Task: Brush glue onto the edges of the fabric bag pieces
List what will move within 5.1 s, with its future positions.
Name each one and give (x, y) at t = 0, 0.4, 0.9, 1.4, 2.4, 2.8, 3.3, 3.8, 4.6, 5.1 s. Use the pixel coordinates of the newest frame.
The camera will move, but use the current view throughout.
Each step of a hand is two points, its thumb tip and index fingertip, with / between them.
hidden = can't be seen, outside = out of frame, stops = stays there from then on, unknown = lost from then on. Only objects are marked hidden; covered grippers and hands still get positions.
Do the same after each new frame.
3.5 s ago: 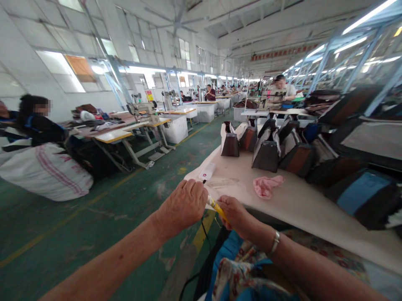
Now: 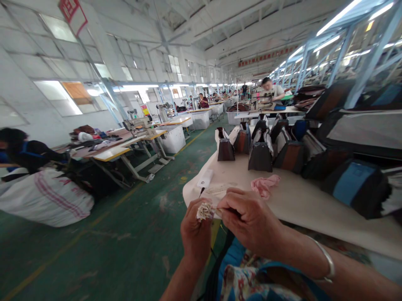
yellow-handled glue brush: (205, 213) (205, 212) (207, 212) (201, 211) (228, 192) (243, 175) (249, 177) (254, 174) (271, 181) (275, 178)
pink rag: (264, 185) (264, 185) (264, 185) (264, 185) (264, 185) (264, 185) (263, 182) (271, 178) (288, 183) (297, 186)
left hand: (211, 210)/(212, 206) (211, 210)/(214, 205) (215, 211)/(218, 209) (219, 210)/(218, 205) (246, 194)/(237, 187) (252, 173)/(248, 171) (257, 176)/(254, 179) (265, 173)/(261, 176) (284, 182)/(280, 187) (291, 180)/(285, 185)
right hand: (225, 210)/(227, 223) (227, 213)/(227, 225) (225, 213)/(225, 223) (229, 194)/(230, 205) (283, 201)/(278, 201) (297, 192)/(295, 197) (276, 179)/(275, 181) (278, 181)/(276, 182) (285, 178)/(286, 187) (304, 183)/(301, 190)

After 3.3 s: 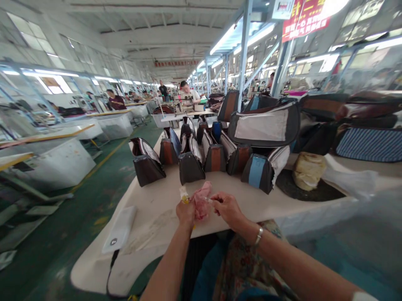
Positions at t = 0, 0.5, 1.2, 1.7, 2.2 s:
yellow-handled glue brush: (186, 202) (188, 204) (206, 209) (209, 207) (222, 205)
pink rag: (201, 201) (207, 200) (221, 205) (229, 206) (244, 212)
left hand: (193, 198)/(191, 201) (198, 197)/(197, 200) (218, 206)/(217, 210) (224, 204)/(220, 209) (242, 203)/(233, 203)
right hand: (211, 201)/(210, 204) (213, 201)/(211, 203) (218, 204)/(222, 212) (235, 204)/(234, 211) (254, 201)/(240, 196)

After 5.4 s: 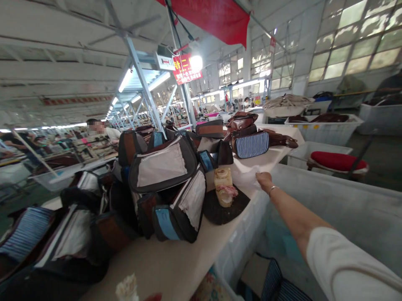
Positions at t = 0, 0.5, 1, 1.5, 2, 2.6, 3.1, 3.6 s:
white cloth: hidden (239, 167) (207, 207) outside outside hidden outside outside

